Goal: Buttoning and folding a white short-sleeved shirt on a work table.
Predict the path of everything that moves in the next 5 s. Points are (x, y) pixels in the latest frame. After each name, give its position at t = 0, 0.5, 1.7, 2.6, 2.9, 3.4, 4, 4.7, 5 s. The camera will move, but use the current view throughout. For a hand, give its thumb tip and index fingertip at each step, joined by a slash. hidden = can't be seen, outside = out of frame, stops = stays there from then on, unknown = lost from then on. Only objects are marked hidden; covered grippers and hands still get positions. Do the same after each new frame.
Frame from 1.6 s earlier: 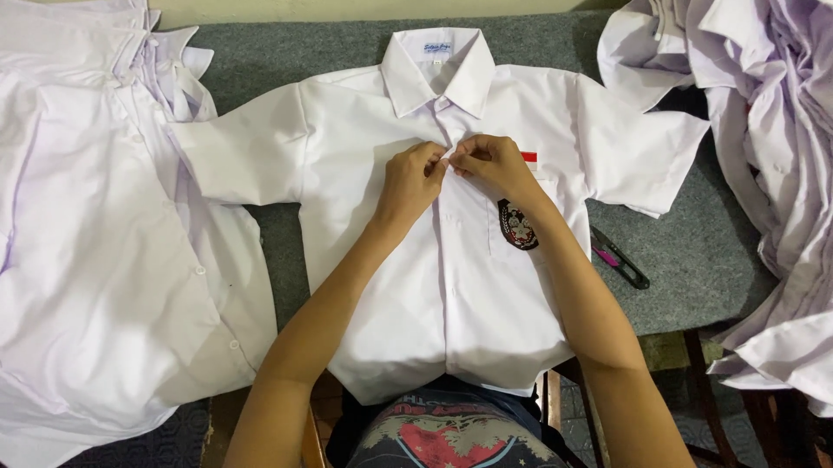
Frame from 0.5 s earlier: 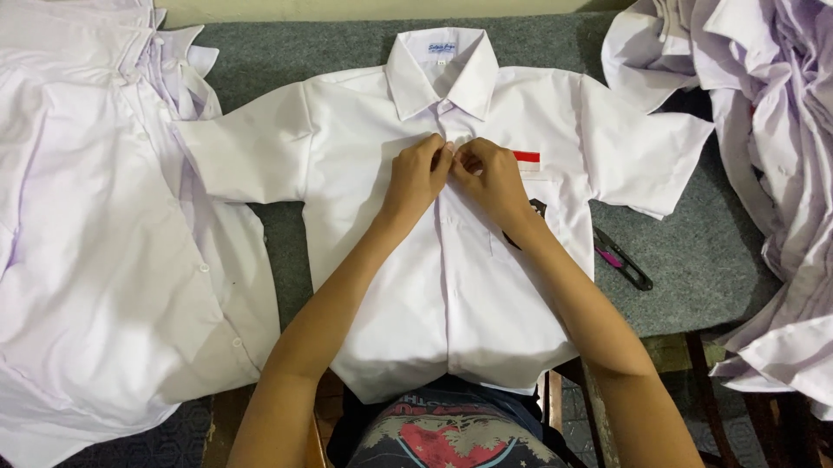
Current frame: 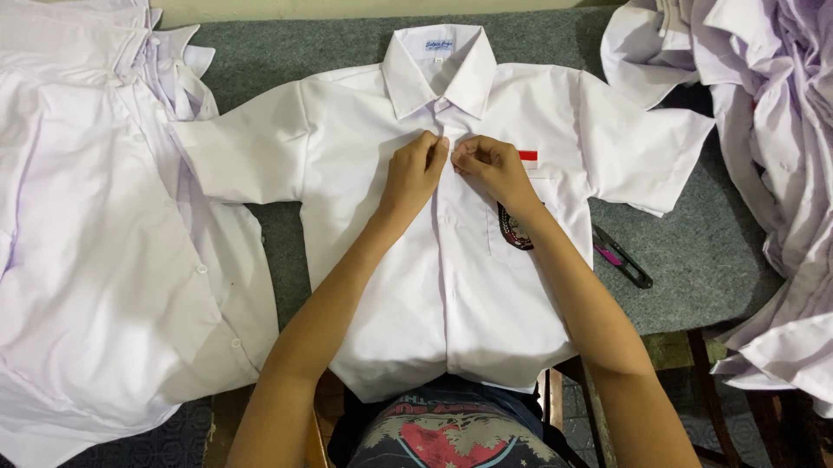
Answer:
left hand: (445, 140)/(440, 157) (446, 148)/(444, 156) (457, 98)/(442, 91) (428, 77)/(413, 39) (433, 79)/(412, 40) (424, 169)/(413, 128) (425, 213)/(432, 202) (443, 227)/(453, 223) (445, 221)/(453, 218)
right hand: (453, 156)/(453, 156) (454, 154)/(454, 162) (429, 205)/(455, 212) (457, 73)/(468, 38) (458, 76)/(470, 42) (473, 160)/(477, 123) (468, 218)/(474, 212) (451, 237)/(470, 228) (464, 233)/(471, 227)

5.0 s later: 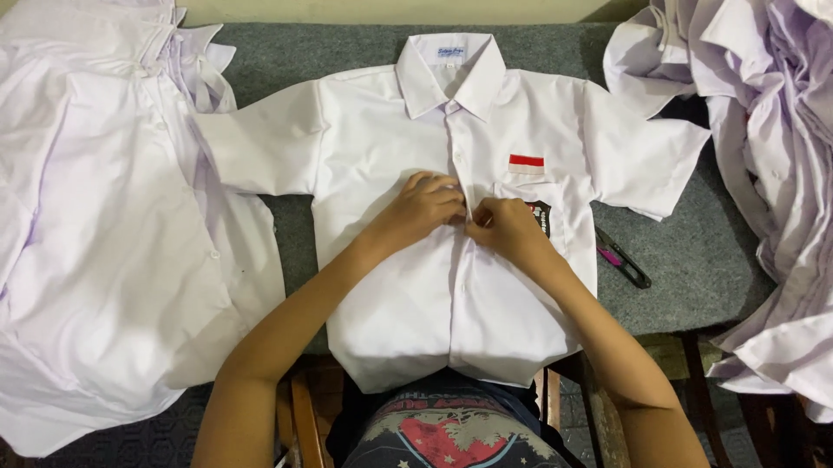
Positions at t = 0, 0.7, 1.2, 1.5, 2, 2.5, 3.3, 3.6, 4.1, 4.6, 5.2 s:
left hand: (452, 217)/(460, 215) (460, 217)/(458, 206) (458, 220)/(454, 206) (451, 215)/(456, 207) (451, 202)/(450, 207) (455, 206)/(451, 207) (454, 200)/(447, 207) (456, 203)/(451, 199) (458, 205)/(448, 207) (454, 197)/(446, 208) (452, 195)/(446, 208)
right hand: (470, 230)/(477, 225) (465, 226)/(466, 228) (470, 216)/(470, 218) (466, 222)/(472, 221) (460, 226)/(467, 228) (466, 226)/(467, 222) (468, 215)/(465, 216) (466, 213)/(462, 214) (461, 221)/(461, 215) (456, 223)/(454, 226) (460, 225)/(462, 217)

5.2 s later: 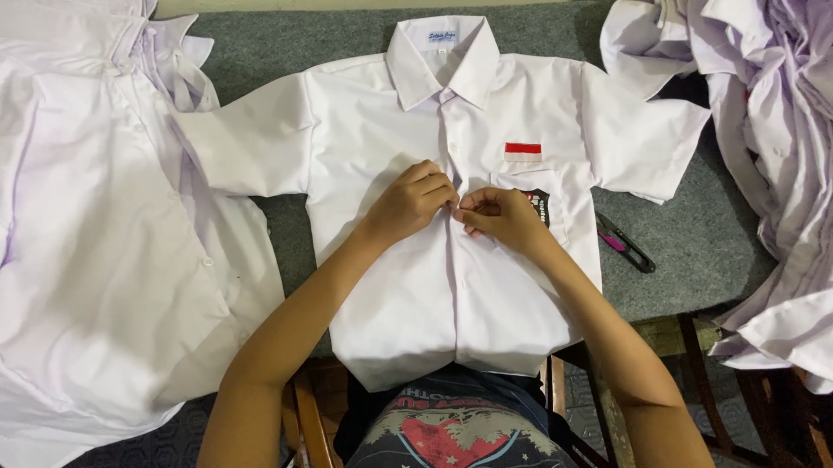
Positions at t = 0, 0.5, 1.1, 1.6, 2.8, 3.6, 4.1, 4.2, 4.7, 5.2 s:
left hand: (452, 190)/(446, 204) (445, 215)/(443, 215) (458, 212)/(452, 210) (446, 216)/(443, 214) (456, 216)/(452, 213) (454, 213)/(452, 211) stops

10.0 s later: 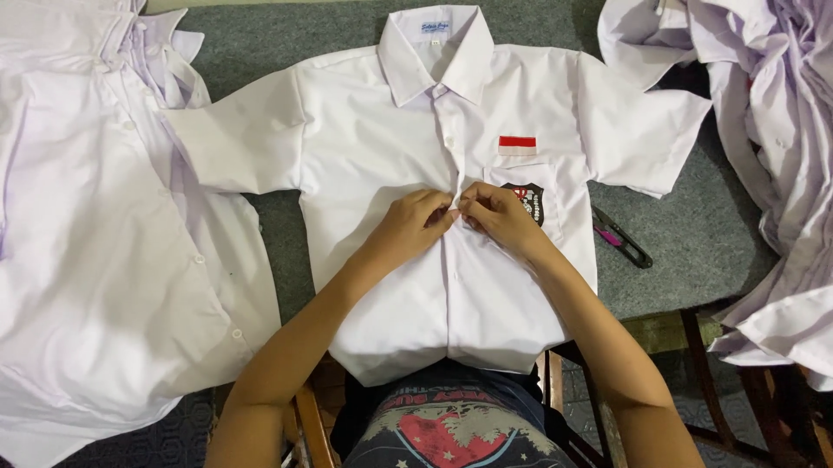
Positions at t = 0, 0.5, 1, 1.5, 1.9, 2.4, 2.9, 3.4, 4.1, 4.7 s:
left hand: (454, 213)/(450, 208) (450, 212)/(448, 216) (451, 193)/(440, 215) (450, 192)/(437, 214) (453, 200)/(441, 215) (449, 209)/(438, 211) (452, 114)/(435, 106) (460, 59)/(449, 70) (463, 47)/(458, 10) (469, 51)/(474, 13)
right hand: (460, 207)/(458, 212) (465, 220)/(463, 219) (456, 211)/(458, 211) (462, 210)/(457, 212) (458, 208)/(457, 208) (458, 213)/(456, 213) (437, 241)/(453, 243) (461, 252)/(453, 255) (454, 248)/(449, 249) (440, 282)/(467, 284)

